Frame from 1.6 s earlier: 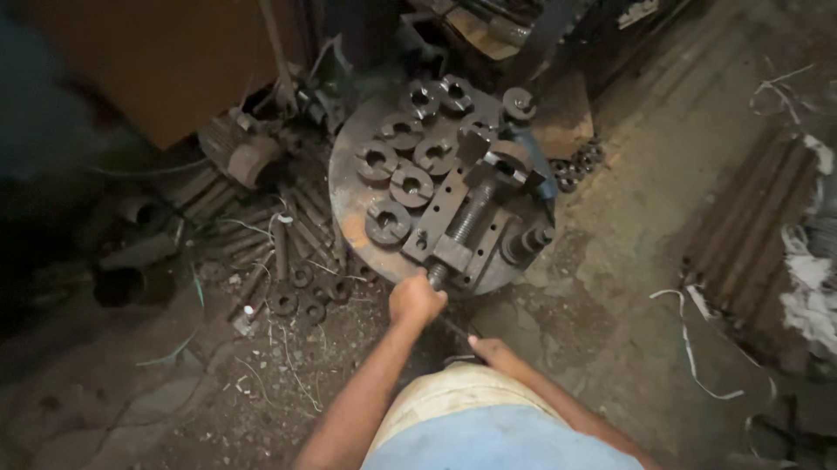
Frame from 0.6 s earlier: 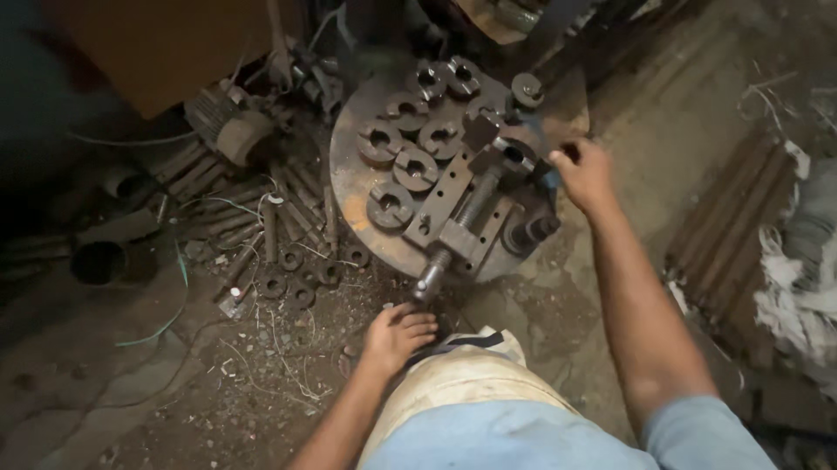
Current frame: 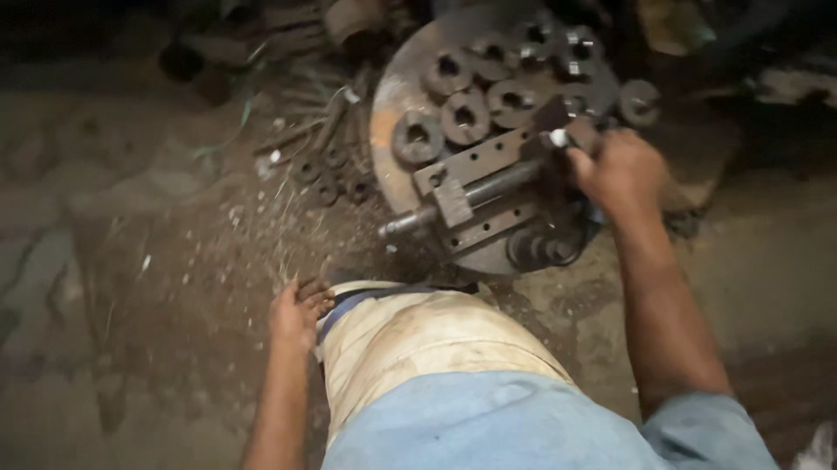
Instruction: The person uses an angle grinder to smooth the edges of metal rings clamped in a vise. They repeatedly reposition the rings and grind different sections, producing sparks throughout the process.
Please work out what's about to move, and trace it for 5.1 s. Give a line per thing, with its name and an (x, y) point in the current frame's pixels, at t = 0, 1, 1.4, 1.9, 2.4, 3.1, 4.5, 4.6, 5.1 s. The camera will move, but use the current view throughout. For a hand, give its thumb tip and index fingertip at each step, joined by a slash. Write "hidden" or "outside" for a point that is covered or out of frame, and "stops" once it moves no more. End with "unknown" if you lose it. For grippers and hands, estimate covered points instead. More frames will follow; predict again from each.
slotted metal ring with ground edges: (579, 137) (453, 194) (454, 198) (464, 196) (464, 197) (453, 205) stops
stepped metal shaft: (540, 249) (540, 249) (540, 249) (541, 244) (541, 245) (541, 245) (556, 233) (560, 212) (485, 170)
threaded vise screw: (464, 200) (464, 200) (464, 200) (464, 200) (464, 200) (497, 184) (405, 220) stops
left hand: (294, 272)/(316, 270) (445, 242)/(412, 171) (450, 238)/(427, 166) (467, 236)/(434, 162) (474, 218)/(453, 160) (426, 217)/(424, 181) (310, 336)/(282, 326) (311, 339)/(285, 328) (321, 329)/(298, 318)
right hand: (569, 153)/(602, 150) (489, 177)/(499, 173) (537, 260)/(570, 215) (514, 246)/(543, 216) (512, 244)/(544, 210) (512, 244)/(542, 213) (531, 242)/(557, 213) (529, 226)/(558, 194) (457, 182)/(493, 149)

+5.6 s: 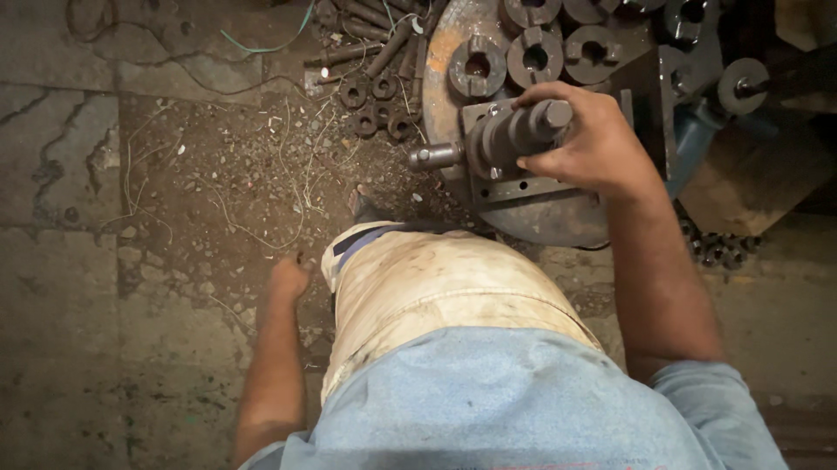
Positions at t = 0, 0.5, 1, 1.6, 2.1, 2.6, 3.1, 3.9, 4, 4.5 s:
slotted metal ring with ground edges: (485, 148) (485, 148) (482, 148) (481, 147) (480, 148) (480, 148) (500, 135) (503, 147) stops
stepped metal shaft: (527, 131) (524, 131) (516, 134) (521, 138) (519, 137) (518, 136) (522, 173) (579, 222) (593, 218) (597, 211)
left hand: (321, 255)/(303, 238) (433, 206)/(407, 144) (495, 186)/(485, 107) (491, 190)/(481, 111) (489, 190)/(483, 111) (492, 189)/(483, 111) (489, 172)/(485, 99) (483, 201)/(467, 102) (480, 200)/(463, 100) (446, 207)/(447, 173)
right hand: (522, 164)/(525, 102) (508, 162)/(538, 104) (501, 160)/(535, 102) (507, 168)/(535, 109) (506, 166)/(534, 107) (505, 167)/(530, 106) (508, 201)/(537, 140) (558, 226)/(588, 207) (570, 212)/(605, 200) (653, 209)/(689, 199)

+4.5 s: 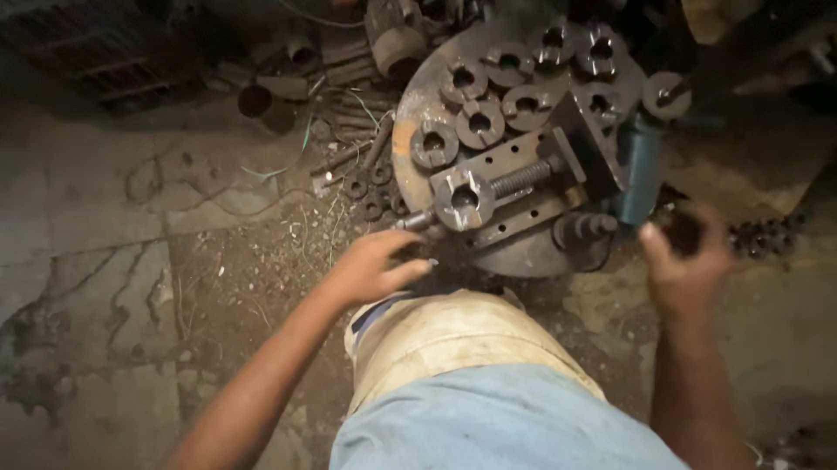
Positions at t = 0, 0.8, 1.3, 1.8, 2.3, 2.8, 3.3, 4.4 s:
slotted metal ring: (463, 81) (463, 81) (463, 81) (463, 81) (462, 83) (457, 103) hidden (427, 117)
slotted metal ring: (507, 64) (507, 64) (507, 64) (507, 64) (507, 64) (507, 64) (501, 66) (453, 59)
left hand: (434, 263)/(430, 233) (560, 343)/(564, 325) (571, 334)/(580, 318) (347, 255)/(352, 247) (476, 86)/(484, 64) (478, 72)/(467, 57) (539, 96)/(542, 39) (528, 147)/(557, 109)
right hand: (627, 217)/(659, 199) (347, 436)/(302, 358) (406, 382)/(377, 326) (622, 243)/(608, 241) (601, 289)/(604, 284) (563, 376)/(572, 374) (551, 360)/(571, 366) (533, 387)/(549, 392)

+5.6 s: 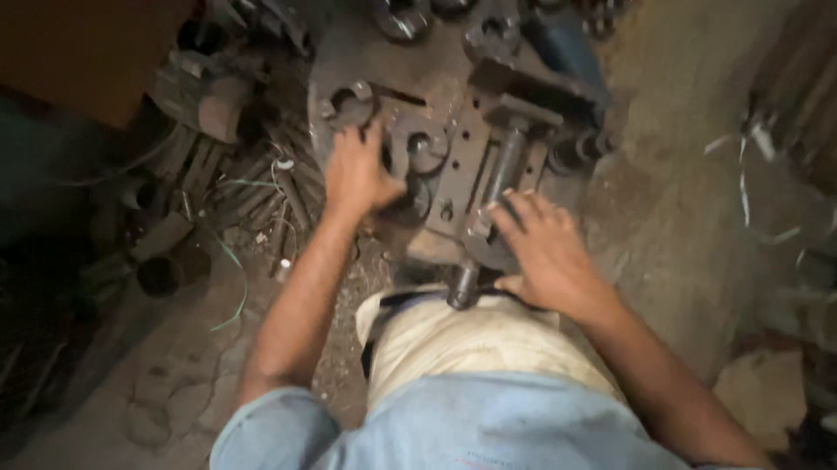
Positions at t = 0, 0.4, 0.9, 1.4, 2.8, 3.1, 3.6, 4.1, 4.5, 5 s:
slotted metal ring with ground edges: (492, 238) (462, 167) (441, 56) stops
slotted metal ring: (406, 197) (406, 197) (406, 197) (406, 197) (406, 197) (406, 197) (407, 193) (400, 187) (409, 197) (497, 204)
slotted metal ring: (379, 154) (384, 166) (386, 165) (386, 167) (346, 43) stops
left hand: (399, 183)/(381, 112) (409, 195)/(391, 122) (412, 191)/(396, 117) (410, 190)/(380, 114) (302, 131)/(278, 112) (389, 224)/(358, 200) (427, 222)/(402, 189) (424, 198)/(411, 191) (409, 186)/(396, 179) (522, 251)/(504, 224)
right hand: (505, 284)/(499, 208) (463, 203)/(430, 130) (414, 37)/outside (607, 197)/(654, 153) (654, 249)/(691, 216) (636, 250)/(669, 217) (635, 254)/(666, 221) (657, 205)/(680, 171) (659, 190)/(670, 154) (545, 191)/(529, 202)

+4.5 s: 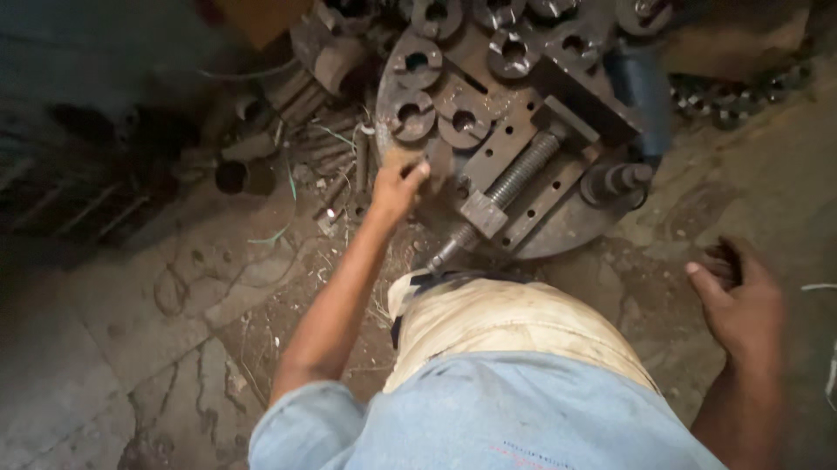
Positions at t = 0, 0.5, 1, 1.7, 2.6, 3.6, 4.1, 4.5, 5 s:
slotted metal ring: (433, 167) (498, 192) (551, 173) (563, 174) (592, 94) (593, 104) (582, 107) (582, 107) (569, 108)
left hand: (436, 158)/(430, 150) (499, 240)/(491, 206) (532, 243)/(529, 201) (444, 210)/(438, 193) (384, 262)/(378, 251) (392, 237)/(386, 226) (414, 238)/(437, 238) (402, 236)/(420, 240) (397, 241)/(415, 238)
right hand: (687, 266)/(716, 237) (550, 199)/(536, 211) (557, 197)/(576, 188) (595, 162)/(599, 173) (601, 96)/(633, 82) (602, 121)/(639, 79) (723, 160)/(732, 158) (594, 151)/(605, 104) (571, 148)/(578, 101)

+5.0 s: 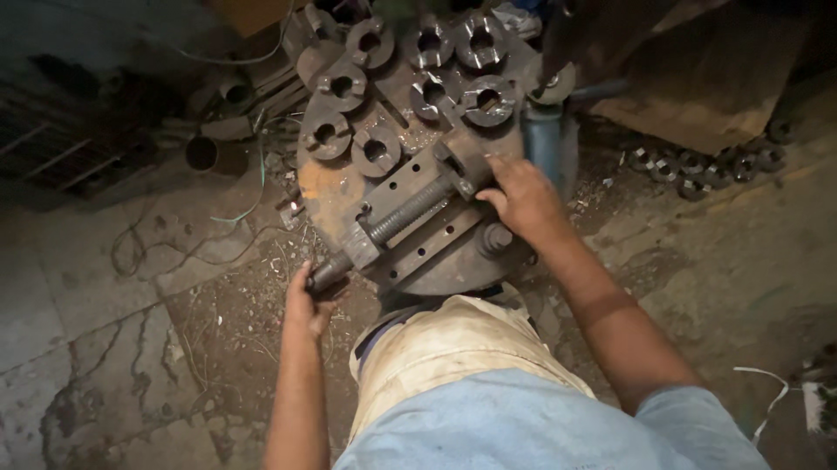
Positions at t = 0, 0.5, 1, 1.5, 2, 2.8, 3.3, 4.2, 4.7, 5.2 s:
slotted metal ring: (464, 161) (473, 153) (515, 117) hidden hidden hidden (460, 164) stops
thin metal handle rod: hidden hidden hidden hidden hidden (403, 284) (416, 298) (370, 340) (373, 332) (387, 303)
threaded vise screw: (386, 230) (394, 225) (420, 200) (410, 206) (410, 206) (410, 206) (441, 208) (409, 253) (398, 257) (412, 220)
left hand: (305, 252)/(329, 252) (227, 198)/(263, 195) (354, 216)/(359, 208) (432, 212)/(424, 182) (483, 220)/(467, 189) (444, 311)/(437, 300) (428, 342)/(438, 326) (385, 372)/(385, 367) (386, 357)/(382, 355) (397, 321)/(401, 312)
right hand: (477, 196)/(487, 154) (491, 181)/(500, 145) (547, 150)/(561, 115) (400, 247)/(405, 202) (346, 311)/(359, 281) (421, 314)/(426, 291) (418, 356)/(450, 350) (384, 382)/(395, 378) (363, 354)/(379, 339) (356, 323)/(376, 307)

